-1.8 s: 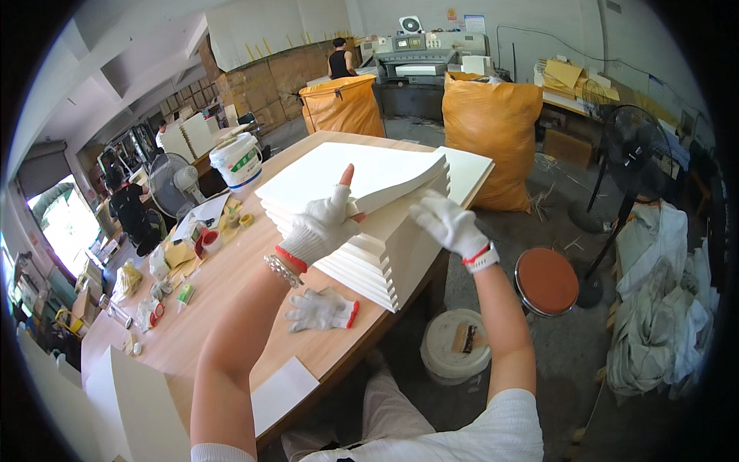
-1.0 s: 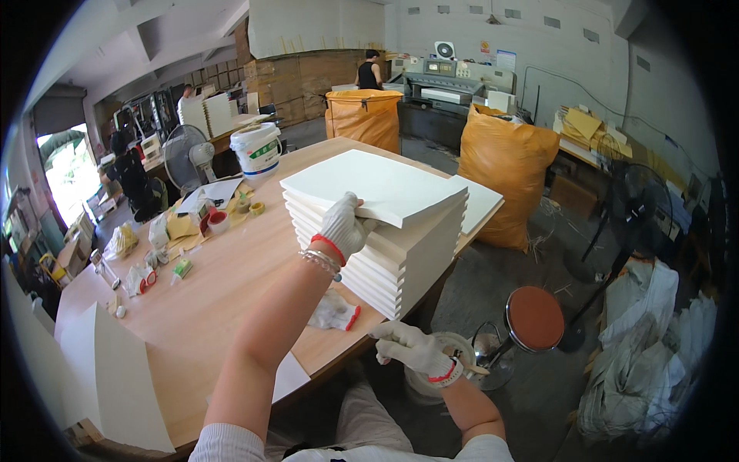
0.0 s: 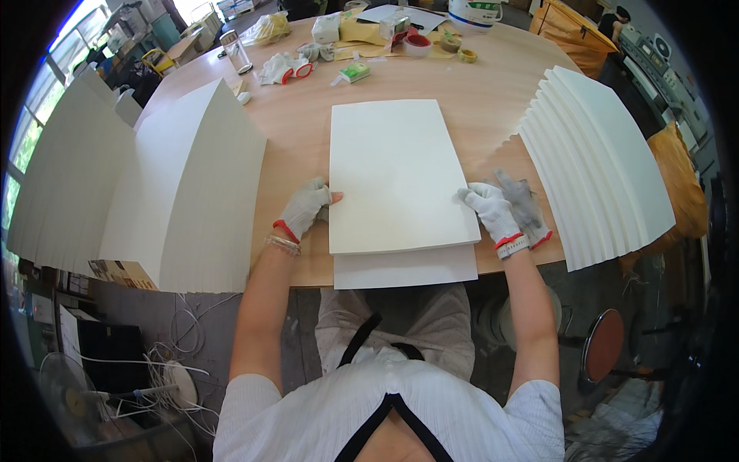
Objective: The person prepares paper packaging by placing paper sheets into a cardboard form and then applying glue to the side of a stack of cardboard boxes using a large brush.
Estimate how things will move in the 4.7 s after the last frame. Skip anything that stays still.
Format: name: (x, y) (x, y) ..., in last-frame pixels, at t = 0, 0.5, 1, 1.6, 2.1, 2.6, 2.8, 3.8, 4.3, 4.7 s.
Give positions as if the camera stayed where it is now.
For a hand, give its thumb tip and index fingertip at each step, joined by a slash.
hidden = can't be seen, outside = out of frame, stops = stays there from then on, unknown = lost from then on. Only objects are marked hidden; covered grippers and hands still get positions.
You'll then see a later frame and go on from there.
bundle of white paper sheets: (396, 176) (398, 177) (404, 174) (416, 167) (419, 175) (405, 151) (407, 150) (406, 172) (392, 163) (257, 155)
loose gray work glove with red cuff: (523, 206) (523, 206) (523, 206) (523, 206) (523, 206) (456, 228) (309, 259) (533, 223) stops
left hand: (340, 193)/(338, 191) (331, 232)/(316, 217) (336, 271)/(320, 236) (346, 243)/(347, 238) (351, 221)/(368, 178) (375, 221)/(433, 228) (375, 229)/(434, 233) (355, 236)/(358, 189) (370, 222)/(365, 238) (281, 252)/(268, 222)
right hand: (459, 191)/(454, 195) (459, 195)/(459, 198) (457, 193)/(462, 197) (449, 238)/(449, 225) (443, 223)/(451, 212) (458, 240)/(454, 229) (331, 269)/(330, 260) (450, 185)/(456, 202) (447, 144)/(438, 151) (398, 117)/(387, 103)

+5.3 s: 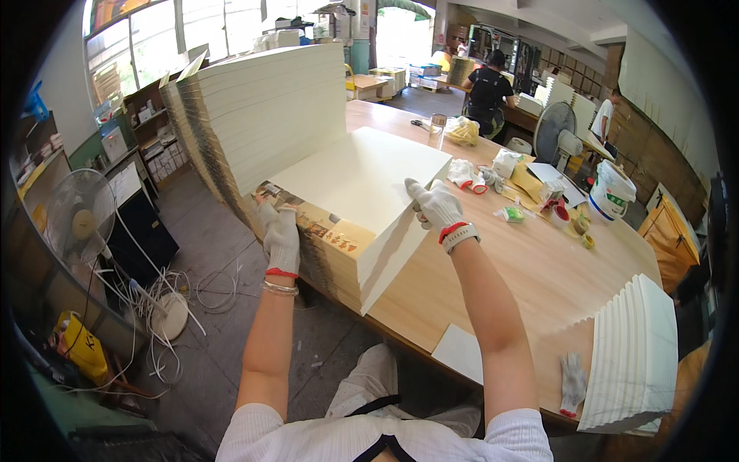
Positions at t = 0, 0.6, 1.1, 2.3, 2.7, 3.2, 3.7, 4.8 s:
bundle of white paper sheets: (358, 185) (387, 177) stops
bundle of white paper sheets: (658, 346) (658, 346) (661, 354) (663, 342) (661, 332) (533, 306) (504, 309) (510, 307)
left hand: (288, 203)/(257, 195) (554, 331)/(569, 325) (637, 376)/(648, 369) (656, 348)/(652, 362) (652, 314)/(651, 317) (492, 292)/(502, 284) (462, 296)/(458, 294) (446, 365)/(478, 332)
right hand: (407, 180)/(422, 197) (580, 366)/(585, 362) (604, 405)/(607, 413) unknown

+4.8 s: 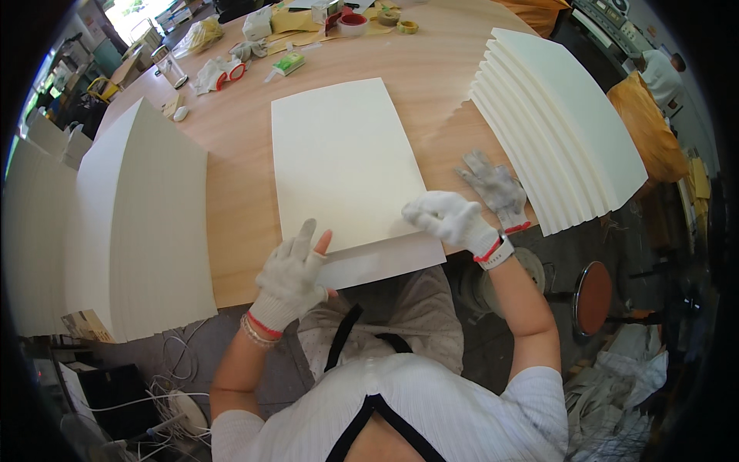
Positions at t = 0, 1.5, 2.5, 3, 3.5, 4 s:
bundle of white paper sheets: (344, 167) (348, 147) (362, 164) (337, 165) (233, 181) (64, 291)
loose gray work glove with red cuff: (497, 191) (451, 204) (501, 195) stops
left hand: (327, 287)/(324, 232) (331, 219)/(392, 217) (313, 231)/(350, 190) (318, 225)/(330, 239) (251, 261)/(252, 240) (85, 302)/(77, 321)
right hand: (411, 221)/(409, 214) (471, 207)/(457, 197) (418, 184)/(420, 191) (401, 140)/(392, 154) (366, 111)/(355, 102) (119, 169)/(145, 162)

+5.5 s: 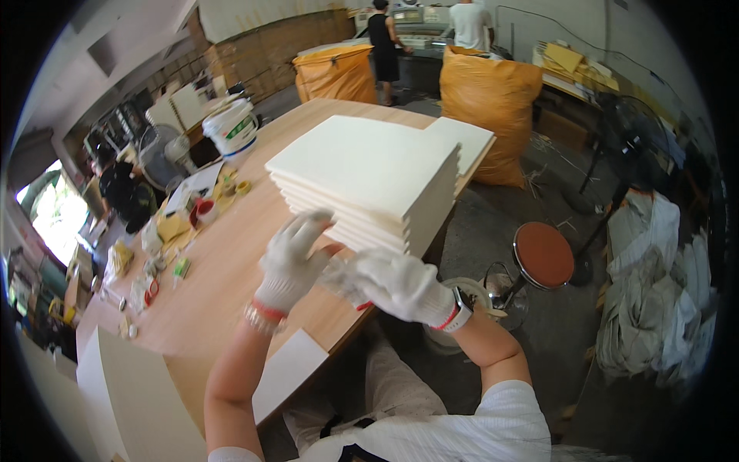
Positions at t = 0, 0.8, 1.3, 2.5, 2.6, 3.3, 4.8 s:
bundle of white paper sheets: (364, 162) (363, 159) (362, 159) (244, 314) (244, 320) (249, 327) (234, 328)
left hand: (336, 248)/(333, 220) (368, 206)/(373, 149) (358, 197)/(346, 154) (208, 347)/(214, 336) (212, 353)/(216, 341) (229, 387)/(222, 389) (242, 394)/(240, 398)
right hand: (365, 285)/(357, 272) (425, 240)/(420, 231) (486, 153)/(468, 158) (288, 277)/(289, 281) (286, 288)/(289, 291) (283, 306)/(290, 307) (293, 344)/(296, 334)

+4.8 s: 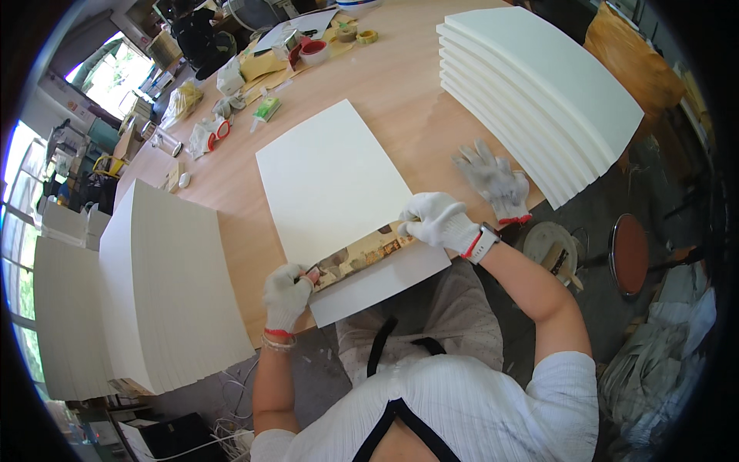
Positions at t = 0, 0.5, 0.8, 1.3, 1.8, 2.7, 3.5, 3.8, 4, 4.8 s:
bundle of white paper sheets: (333, 191) (328, 187) (324, 179) (333, 181) (334, 180) (295, 200) (127, 304) (111, 293) stops
bundle of white paper sheets: (557, 75) (557, 75) (557, 75) (557, 75) (557, 75) (557, 75) (557, 75) (557, 75) (557, 75) (580, 66)
loose gray work glove with red cuff: (497, 182) (497, 182) (416, 250) (290, 307) (498, 178) stops
left hand: (314, 275)/(308, 279) (337, 248)/(376, 217) (337, 249)/(386, 228) (330, 254)/(390, 233) (324, 256)/(366, 221) (283, 262)/(296, 263) (129, 360)/(124, 373) (125, 384)/(115, 369) (207, 309)/(191, 287) (557, 50)/(568, 81)
right hand: (403, 231)/(408, 219) (430, 190)/(430, 174) (422, 233)/(411, 225) (300, 305)/(306, 295) (433, 187)/(435, 174) (345, 140)/(339, 138) (125, 254)/(152, 237) (196, 227)/(199, 227) (412, 183)/(420, 160) (546, 182)/(556, 185)

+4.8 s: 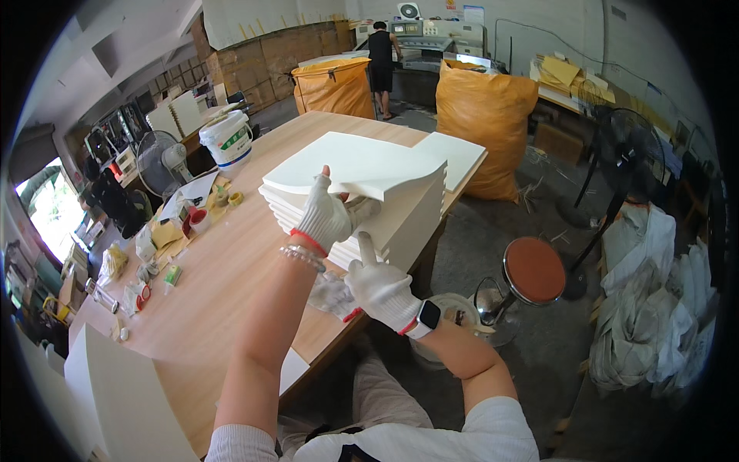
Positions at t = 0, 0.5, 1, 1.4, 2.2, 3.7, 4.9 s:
bundle of white paper sheets: (352, 170) (294, 204) (226, 338) (226, 339) (225, 337) (219, 332) (220, 333)
left hand: (328, 170)/(349, 188) (230, 245)/(244, 248) (205, 372)/(207, 368) (207, 378)/(207, 380) (245, 426)/(219, 409) (230, 376)/(249, 348) (227, 390)/(254, 352)
right hand: (354, 279)/(366, 276) (340, 275)/(338, 264) (267, 317)/(271, 318) (268, 316)/(272, 316) (266, 322)/(276, 316) (274, 325)/(277, 318) (288, 310)/(286, 299)

